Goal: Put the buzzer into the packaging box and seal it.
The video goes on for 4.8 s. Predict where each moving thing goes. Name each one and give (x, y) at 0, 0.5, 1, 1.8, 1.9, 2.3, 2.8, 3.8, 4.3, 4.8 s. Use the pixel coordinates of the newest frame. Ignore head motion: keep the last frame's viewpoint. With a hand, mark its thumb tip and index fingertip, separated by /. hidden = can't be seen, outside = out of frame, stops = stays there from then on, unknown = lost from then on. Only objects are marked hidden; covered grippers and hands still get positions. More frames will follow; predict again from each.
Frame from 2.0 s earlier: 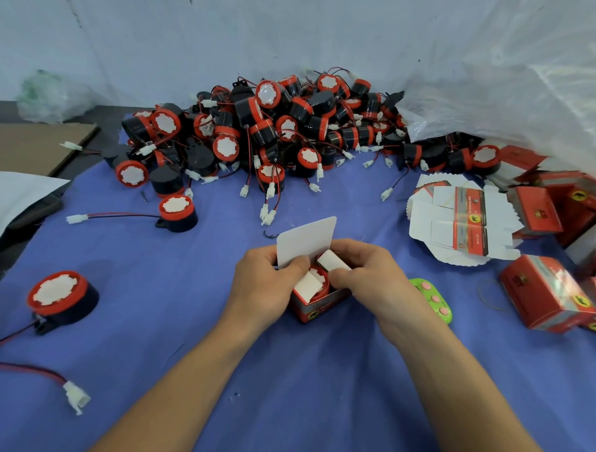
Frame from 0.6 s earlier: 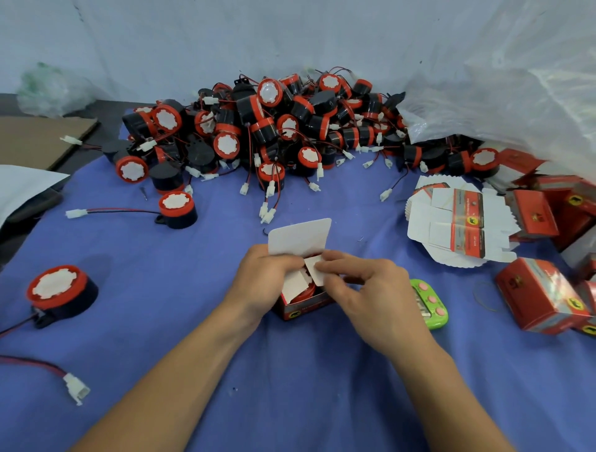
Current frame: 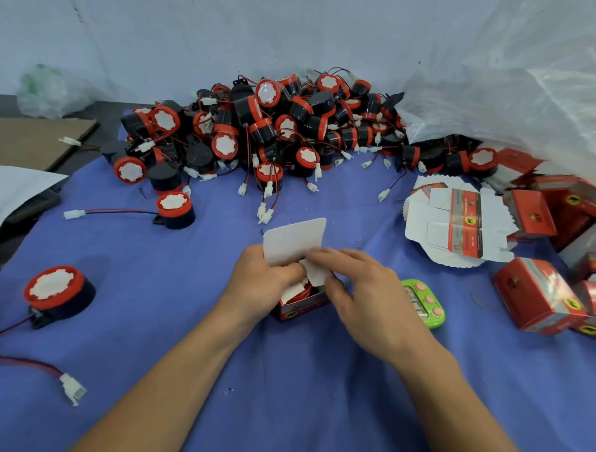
red packaging box: (300, 289) (301, 288) (305, 288) (306, 294) (310, 291) (306, 270) (308, 270) (312, 270) (318, 267) (302, 268)
left hand: (299, 271)/(311, 262) (306, 270)/(316, 260) (305, 267)/(316, 249) (307, 298)/(322, 260) (306, 300)/(326, 260) (301, 281)/(309, 249) (298, 270)/(316, 252) (290, 299)/(307, 255) (306, 271)/(316, 248) (296, 261)/(296, 233)
right hand: (329, 276)/(301, 256) (320, 274)/(290, 262) (327, 265)/(307, 248) (328, 293)/(308, 259) (325, 306)/(310, 256) (309, 279)/(313, 239) (320, 267)/(314, 259) (348, 295)/(313, 253) (336, 254)/(326, 248) (314, 260)/(321, 239)

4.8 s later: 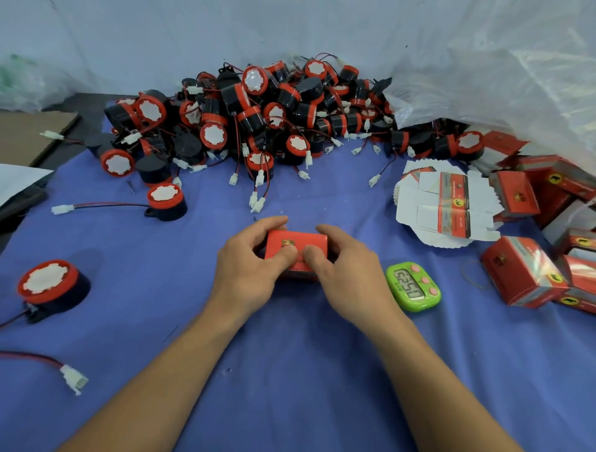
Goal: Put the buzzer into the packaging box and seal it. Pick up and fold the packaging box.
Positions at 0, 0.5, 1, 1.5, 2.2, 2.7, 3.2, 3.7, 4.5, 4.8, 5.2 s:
red packaging box: (296, 254) (292, 255) (371, 208) (540, 224) (533, 228) stops
red and white folding box: (448, 204) (448, 204) (448, 204) (448, 204) (419, 201) (414, 207) (421, 193) (419, 193) (341, 228) (344, 236) (294, 203)
stack of flat box blanks: (445, 207) (445, 207) (445, 207) (445, 207) (445, 207) (445, 207) (449, 189) (440, 197) (406, 210) (398, 222) (393, 220)
green digital timer: (413, 286) (413, 286) (413, 286) (413, 286) (413, 286) (413, 286) (413, 286) (413, 286) (406, 302) stops
left hand: (290, 247)/(289, 220) (304, 241)/(291, 223) (369, 199)/(367, 188) (546, 235)/(548, 233) (360, 227)/(374, 208) (359, 246)/(371, 218) (350, 252)/(368, 228) (344, 246)/(362, 227) (313, 213)/(327, 216) (304, 209)/(315, 217) (257, 185)/(267, 186)
right hand: (307, 246)/(314, 225) (301, 258)/(302, 230) (378, 232)/(386, 194) (541, 237)/outside (408, 235)/(401, 218) (405, 235)/(402, 229) (429, 226)/(415, 220) (444, 216)/(428, 210) (354, 218)/(344, 198) (393, 202)/(380, 204) (332, 187)/(323, 189)

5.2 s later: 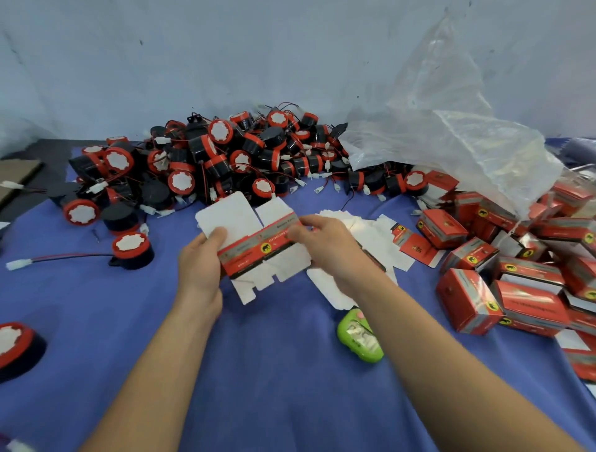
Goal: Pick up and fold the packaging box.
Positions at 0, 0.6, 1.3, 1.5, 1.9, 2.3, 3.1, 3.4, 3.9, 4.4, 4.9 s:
red and white folding box: (258, 246) (250, 268) (252, 270) (250, 272) (246, 274) (243, 278) (227, 292) (236, 289) (248, 291) (238, 292) (238, 293)
left hand: (223, 231)/(232, 231) (261, 293)/(264, 253) (261, 287)/(259, 255) (249, 271)/(259, 284) (236, 270)/(236, 287) (226, 262)/(233, 283) (197, 246)/(210, 263) (222, 253)/(235, 258) (224, 265)/(235, 257) (238, 285)/(248, 246) (210, 268)/(219, 234)
right hand: (292, 230)/(285, 232) (267, 256)/(248, 263) (266, 264)/(242, 269) (265, 263)/(238, 270) (258, 292)/(250, 264) (254, 303)/(236, 284) (246, 287)/(245, 296) (250, 278)/(257, 286) (270, 273)/(279, 293) (254, 281)/(261, 289) (266, 272)/(272, 295)

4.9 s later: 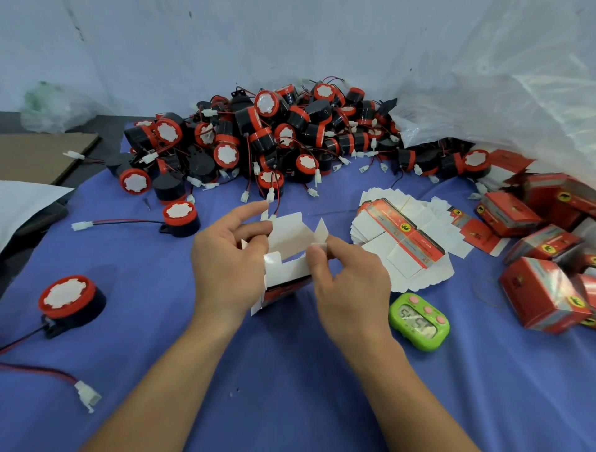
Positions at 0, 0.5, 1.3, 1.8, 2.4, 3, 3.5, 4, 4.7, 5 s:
red and white folding box: (287, 264) (281, 264) (283, 268) (298, 267) (287, 253) (299, 263) (303, 276) (296, 290) (295, 287) (298, 269)
left hand: (258, 237)/(270, 201) (256, 237)/(273, 206) (257, 231)/(262, 212) (299, 281)/(310, 245) (275, 243)/(283, 216) (288, 231)/(310, 220) (286, 265)/(319, 249) (300, 271)/(318, 262) (288, 279)/(309, 257) (288, 244)/(306, 231)
right hand: (315, 244)/(320, 269) (307, 249)/(300, 238) (290, 264)/(291, 252) (305, 270)/(302, 241) (307, 239)/(298, 226) (318, 247)/(301, 246) (314, 265)/(317, 257) (314, 267)/(319, 271) (311, 270)/(312, 267) (317, 244)/(305, 244)

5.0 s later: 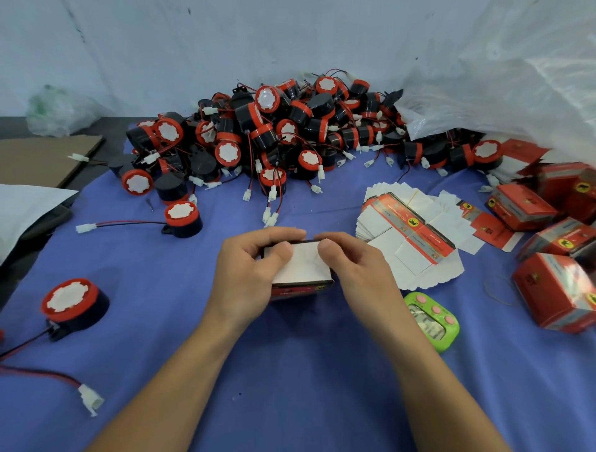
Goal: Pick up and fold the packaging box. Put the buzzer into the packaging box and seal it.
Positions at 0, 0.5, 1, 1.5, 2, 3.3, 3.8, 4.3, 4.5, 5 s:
red and white folding box: (300, 269) (309, 247) (273, 259) (258, 251) (229, 239) (243, 246) (250, 247) (272, 263) (280, 267) (280, 265)
red and black wired buzzer: hidden hidden hidden hidden hidden (306, 238) (302, 243) (265, 249) (274, 247) (256, 241)
left hand: (289, 244)/(307, 230) (299, 241)/(270, 186) (252, 244)/(259, 211) (228, 235)/(240, 222) (193, 232)/(207, 228) (209, 236)/(225, 223) (211, 237)/(222, 237) (252, 234)/(268, 217) (256, 237)/(276, 214) (253, 254)/(255, 264)
right hand: (319, 243)/(307, 242) (328, 280)/(313, 250) (303, 289)/(282, 286) (290, 206)/(296, 175) (267, 220)/(251, 218) (338, 228)/(313, 230) (306, 261)/(299, 225) (300, 266)/(256, 224) (301, 258)/(269, 229) (281, 264)/(267, 222)

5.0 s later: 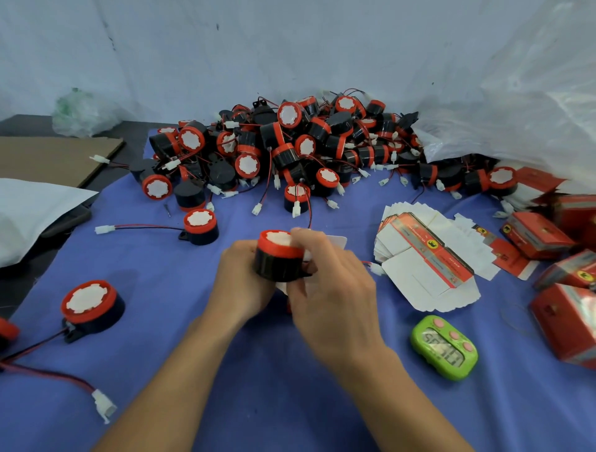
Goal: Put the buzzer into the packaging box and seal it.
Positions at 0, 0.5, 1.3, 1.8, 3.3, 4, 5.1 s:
red and white folding box: (296, 280) (299, 276) (312, 274) (310, 264) (313, 272) (313, 270) (318, 272)
red and black wired buzzer: (279, 255) (291, 262) (307, 260) (301, 257) (306, 270) (308, 269) (311, 273)
left hand: (270, 267)/(272, 277) (272, 248)/(299, 239) (294, 252)/(295, 227) (316, 271)/(311, 235) (291, 255)/(291, 223) (310, 278)/(311, 246) (312, 281)/(313, 252)
right hand: (301, 279)/(292, 237) (316, 289)/(291, 262) (319, 276)/(335, 218) (335, 267)/(335, 246) (346, 261)/(344, 264) (334, 265)/(334, 267) (354, 274)/(349, 283)

